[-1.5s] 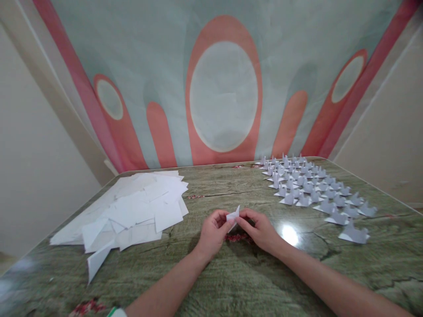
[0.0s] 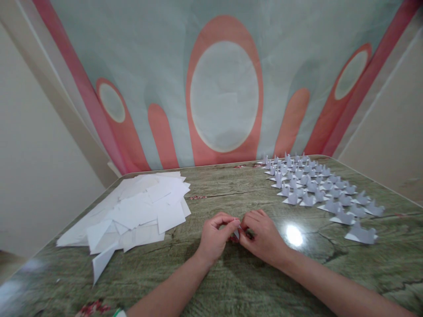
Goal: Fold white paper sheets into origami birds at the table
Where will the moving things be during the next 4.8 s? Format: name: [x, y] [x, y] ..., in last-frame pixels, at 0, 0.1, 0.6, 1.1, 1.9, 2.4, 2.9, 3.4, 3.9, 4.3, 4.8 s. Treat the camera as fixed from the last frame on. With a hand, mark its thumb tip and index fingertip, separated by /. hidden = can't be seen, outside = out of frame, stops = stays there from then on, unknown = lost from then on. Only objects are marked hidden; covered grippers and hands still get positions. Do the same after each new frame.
white folded origami paper: [237, 232] [237, 231] [236, 235] [236, 233] [236, 229] [238, 226] [239, 226] [239, 222] [240, 220] [242, 217] [240, 220]
left hand: [238, 223]/[238, 224] [238, 222]/[238, 225] [237, 219]/[236, 226] [237, 221]/[237, 225] [237, 217]/[237, 220] [239, 221]/[238, 224] [239, 223]/[234, 217] [247, 234]/[244, 228] [244, 229]/[238, 218] [241, 225]/[238, 215] [239, 225]/[237, 217]
right hand: [242, 229]/[245, 235] [242, 230]/[245, 235] [240, 231]/[245, 237] [238, 230]/[243, 237] [238, 224]/[242, 232] [238, 221]/[242, 228] [240, 218]/[241, 225] [242, 217]/[244, 224] [241, 217]/[241, 224] [242, 214]/[244, 221] [240, 217]/[244, 213]

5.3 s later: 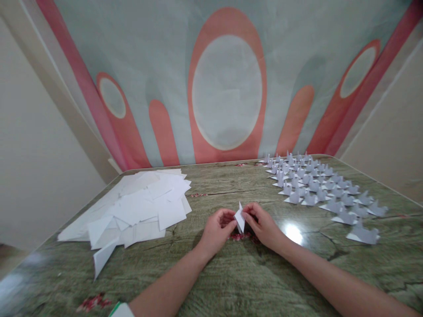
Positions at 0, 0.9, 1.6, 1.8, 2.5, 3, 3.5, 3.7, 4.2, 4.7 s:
white folded origami paper: [241, 218] [239, 227] stops
left hand: [239, 222]/[236, 217] [240, 224]/[239, 222] [246, 242]/[244, 225] [242, 233]/[244, 227] [237, 222]/[237, 227] [235, 224]/[236, 216] [236, 225]/[237, 213] [236, 225]/[236, 212] [238, 228]/[238, 228] [236, 223]/[239, 223]
right hand: [244, 214]/[244, 215] [241, 219]/[239, 224] [244, 222]/[241, 224] stops

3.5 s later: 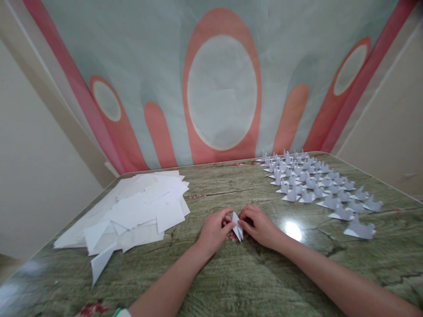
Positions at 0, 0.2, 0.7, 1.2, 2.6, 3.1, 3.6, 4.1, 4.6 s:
left hand: [234, 225]/[235, 213] [235, 226]/[234, 213] [237, 228]/[237, 228] [234, 224]/[238, 223] [235, 243]/[240, 229] [234, 239]/[241, 232] [238, 237]/[241, 235] [237, 237]/[238, 228] [240, 239]/[238, 229]
right hand: [241, 222]/[241, 225] [241, 222]/[241, 225] [241, 223]/[241, 225] [241, 224]/[241, 224] [250, 221]/[243, 219] [242, 225]/[240, 224] [240, 224]/[240, 224] [239, 224]/[240, 223] [243, 226]/[241, 221]

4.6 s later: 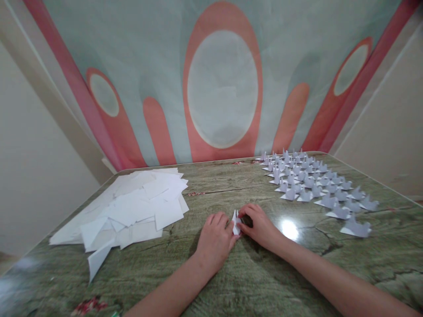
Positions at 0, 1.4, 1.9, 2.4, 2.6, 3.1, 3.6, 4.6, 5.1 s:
white folded origami paper: [236, 224] [235, 229] [238, 230] [240, 232] [241, 233] [235, 224] [233, 218] [236, 232] [235, 233]
left hand: [238, 237]/[237, 226] [233, 225]/[226, 218] [235, 227]/[230, 217] [237, 229]/[231, 217] [237, 231]/[232, 217] [235, 223]/[225, 211] [233, 220]/[224, 210] [237, 225]/[239, 229] [237, 222]/[240, 228]
right hand: [241, 223]/[240, 219] [233, 223]/[235, 226] [234, 223]/[240, 229] [235, 219]/[240, 228] [236, 218]/[237, 225] [236, 218]/[237, 226] [232, 227]/[236, 236] [239, 217]/[232, 217] [239, 218]/[233, 217]

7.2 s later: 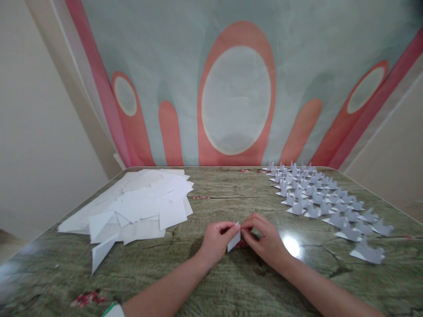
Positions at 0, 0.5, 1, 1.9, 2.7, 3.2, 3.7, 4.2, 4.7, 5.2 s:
white folded origami paper: [234, 239] [237, 229] [235, 236] [237, 236] [237, 230] [241, 226] stops
left hand: [241, 227]/[244, 231] [240, 228]/[243, 230] [239, 225]/[241, 230] [239, 226]/[244, 222] [239, 225]/[238, 219] [233, 229]/[238, 219] [236, 235]/[244, 232] [226, 236]/[242, 229] [225, 235]/[240, 219] [226, 238]/[241, 221]
right hand: [245, 229]/[242, 233] [246, 230]/[242, 232] [245, 231]/[243, 231] [244, 229]/[242, 232] [241, 230]/[241, 239] [245, 225]/[246, 231] [244, 227]/[247, 229] [242, 229]/[245, 228] [239, 231]/[245, 229] [240, 237]/[245, 235]

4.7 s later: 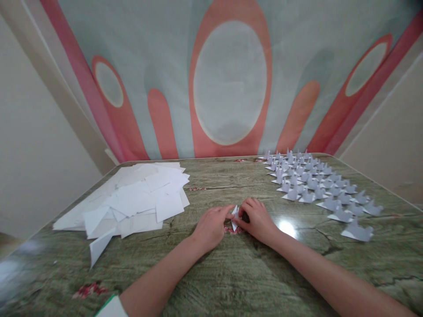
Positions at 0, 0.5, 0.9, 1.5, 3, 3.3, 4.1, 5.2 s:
left hand: [221, 224]/[235, 208] [222, 227]/[236, 210] [224, 226]/[236, 210] [230, 222]/[233, 211] [232, 215]/[230, 217] [232, 215]/[230, 216] [234, 217]/[236, 211] [239, 235]/[237, 212]
right hand: [235, 219]/[241, 217] [235, 225]/[241, 222] [233, 238]/[241, 224] [239, 226]/[238, 226] [240, 216]/[240, 219] [239, 217]/[240, 218] [239, 217]/[239, 214] [243, 228]/[238, 224]

